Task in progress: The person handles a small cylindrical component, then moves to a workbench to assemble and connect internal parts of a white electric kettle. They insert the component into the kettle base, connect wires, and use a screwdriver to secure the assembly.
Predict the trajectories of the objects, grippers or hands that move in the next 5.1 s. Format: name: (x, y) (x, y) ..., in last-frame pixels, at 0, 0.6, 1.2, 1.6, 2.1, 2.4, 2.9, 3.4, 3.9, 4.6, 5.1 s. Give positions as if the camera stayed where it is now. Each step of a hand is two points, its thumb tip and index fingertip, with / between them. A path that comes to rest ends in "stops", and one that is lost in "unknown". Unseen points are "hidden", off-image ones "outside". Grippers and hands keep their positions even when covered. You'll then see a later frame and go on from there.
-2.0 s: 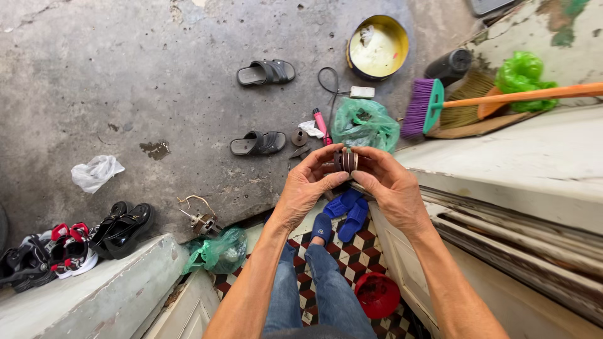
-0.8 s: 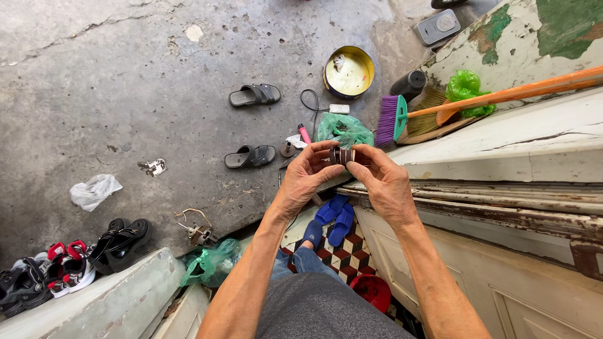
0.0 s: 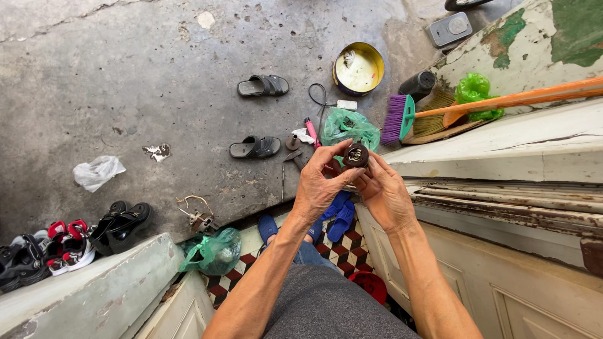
small cylindrical metal component with coil spring: (355, 156) (351, 162) (354, 172) (360, 177) (352, 178) (344, 176) (344, 179) (349, 184) (341, 175) (342, 181) (338, 176)
left hand: (360, 173)/(351, 142) (358, 175)/(348, 151) (364, 185)/(349, 160) (370, 192)/(352, 163) (359, 191)/(347, 164) (352, 187)/(343, 165) (346, 188)/(346, 170) (344, 184)/(348, 171) (341, 187)/(337, 164) (337, 191)/(341, 170) (332, 186)/(336, 166)
right hand: (374, 161)/(362, 149) (371, 166)/(357, 164) (374, 171)/(359, 170) (377, 173)/(362, 168) (370, 172)/(358, 169) (356, 168)/(348, 170) (356, 170)/(348, 175) (352, 168)/(348, 181) (348, 164)/(347, 168) (348, 169)/(339, 175) (343, 168)/(337, 172)

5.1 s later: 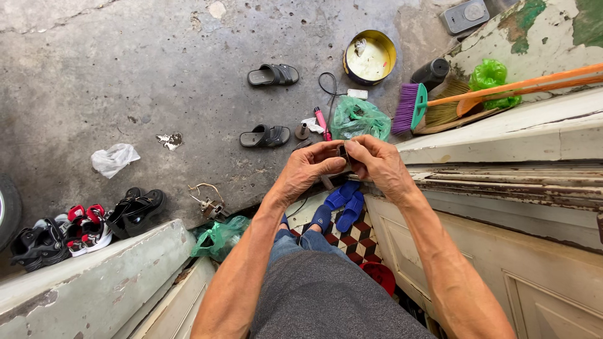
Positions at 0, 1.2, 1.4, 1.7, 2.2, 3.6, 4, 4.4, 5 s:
small cylindrical metal component with coil spring: (345, 153) (350, 147) (346, 146) (347, 148) (383, 141) (423, 230) (416, 244) (422, 256) (424, 261)
small dark metal ring: hidden (338, 147) (334, 145) (331, 143) (280, 119) stops
left hand: (339, 163)/(343, 144) (334, 159)/(335, 132) (332, 158)/(335, 133) (335, 156)/(330, 135) (274, 124)/(278, 110) (415, 249)/(419, 223) (409, 259)/(411, 234) (412, 267)/(420, 243) (412, 257)/(418, 250)
right hand: (350, 144)/(344, 150) (348, 159)/(352, 132) (344, 159)/(344, 134) (341, 161)/(345, 138) (380, 154)/(384, 134) (437, 245)/(420, 225) (463, 271)/(441, 249) (444, 264)/(437, 249) (452, 258)/(435, 263)

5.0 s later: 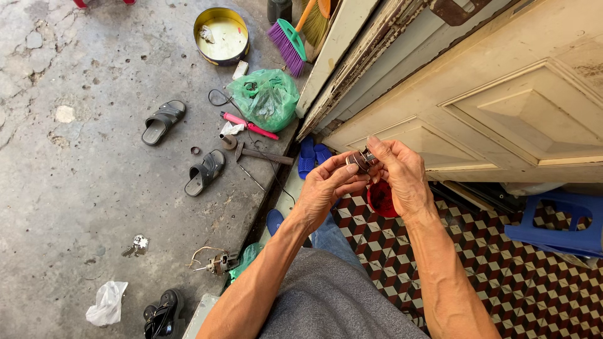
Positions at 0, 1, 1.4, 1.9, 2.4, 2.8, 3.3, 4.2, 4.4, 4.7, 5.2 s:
small cylindrical metal component with coil spring: (363, 161) (339, 162) (316, 169) (311, 171) (306, 176) (285, 187) (292, 192) (286, 216) (284, 224) (308, 225) (324, 218)
left hand: (352, 167)/(357, 155) (331, 172)/(335, 153) (314, 182)/(310, 160) (308, 187)/(305, 161) (289, 180)/(303, 162) (267, 187)/(285, 174) (275, 197)/(286, 181) (278, 223)/(278, 206) (287, 237)/(273, 220) (311, 245)/(296, 226) (322, 235)/(316, 209)
right hand: (374, 141)/(372, 154) (352, 149)/(346, 151) (324, 169)/(318, 162) (316, 181)/(327, 148) (303, 188)/(311, 153) (286, 200)/(285, 168) (291, 205)/(289, 182) (293, 231)/(286, 216) (292, 233)/(285, 217) (315, 225)/(309, 220) (329, 218)/(327, 210)

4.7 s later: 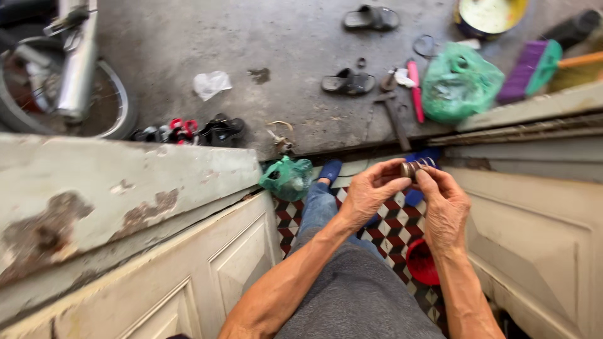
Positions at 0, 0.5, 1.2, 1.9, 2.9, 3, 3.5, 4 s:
small cylindrical metal component with coil spring: (416, 169) (443, 174) (452, 168) (445, 159) outside outside outside outside
left hand: (403, 181)/(404, 160) (426, 182)/(438, 166) (445, 172)/(454, 158) (442, 143)/(440, 150) (470, 318)/(462, 324) outside outside outside
right hand: (422, 175)/(420, 167) (453, 177)/(456, 172) (475, 177)/(456, 169) (464, 170)/(451, 162) outside outside outside outside

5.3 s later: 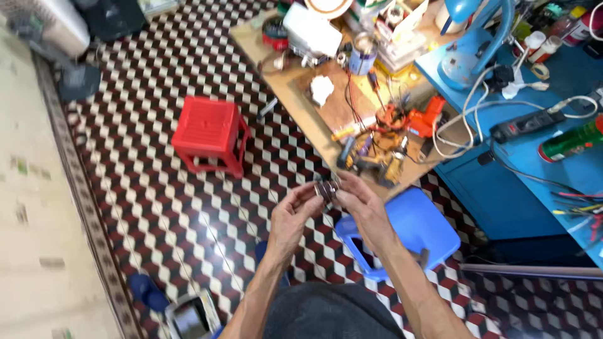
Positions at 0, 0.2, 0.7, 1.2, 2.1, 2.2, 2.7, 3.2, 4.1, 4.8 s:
small cylindrical metal component with coil spring: (327, 190) (314, 164) (322, 115) (342, 90) (364, 108) stops
small white ceramic tube: hidden hidden hidden hidden hidden hidden hidden (392, 61) (354, 13) (341, 4)
left hand: (317, 201)/(317, 186) (296, 164)/(300, 153) (311, 98)/(315, 97) (335, 66)/(341, 72) (334, 69)/(339, 74) (337, 65)/(341, 72) (333, 68)/(337, 72) (345, 57)/(346, 64) (356, 3)/(354, 19) (336, 0)/(340, 7)
right hand: (342, 196)/(337, 176) (321, 163)/(320, 150) (325, 108)/(328, 104) (349, 73)/(351, 77) (362, 91)/(378, 88) (369, 80)/(380, 80) (396, 79)/(398, 76) (391, 61)/(395, 62) (356, 13)/(356, 19) (346, 2)/(344, 8)

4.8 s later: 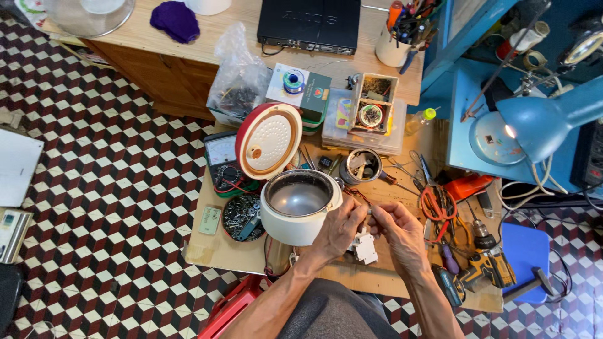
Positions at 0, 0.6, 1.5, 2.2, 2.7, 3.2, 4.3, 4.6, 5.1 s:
small white ceramic tube: (368, 211) (349, 213) (345, 199) (356, 219) (389, 247) (395, 238) (393, 248) stops
white plastic circuit breaker blocks: (364, 249) (364, 249) (364, 249) (364, 249) (364, 249) (364, 249) (368, 240) (352, 234) (356, 233)
left hand: (362, 216)/(365, 210) (334, 207)/(339, 227) (337, 220)/(329, 206) (250, 147)/(243, 128) (251, 149)/(232, 129) (295, 215)/(287, 197) (310, 243)/(301, 221) (310, 242)/(300, 219) (312, 239)/(310, 207)
right hand: (379, 210)/(374, 210) (359, 212)/(355, 208) (347, 202)/(339, 192) (350, 222)/(345, 217) (391, 238)/(395, 230) (396, 239)/(405, 229) (367, 245)/(393, 233) (342, 238)/(370, 225) (345, 238)/(376, 225)

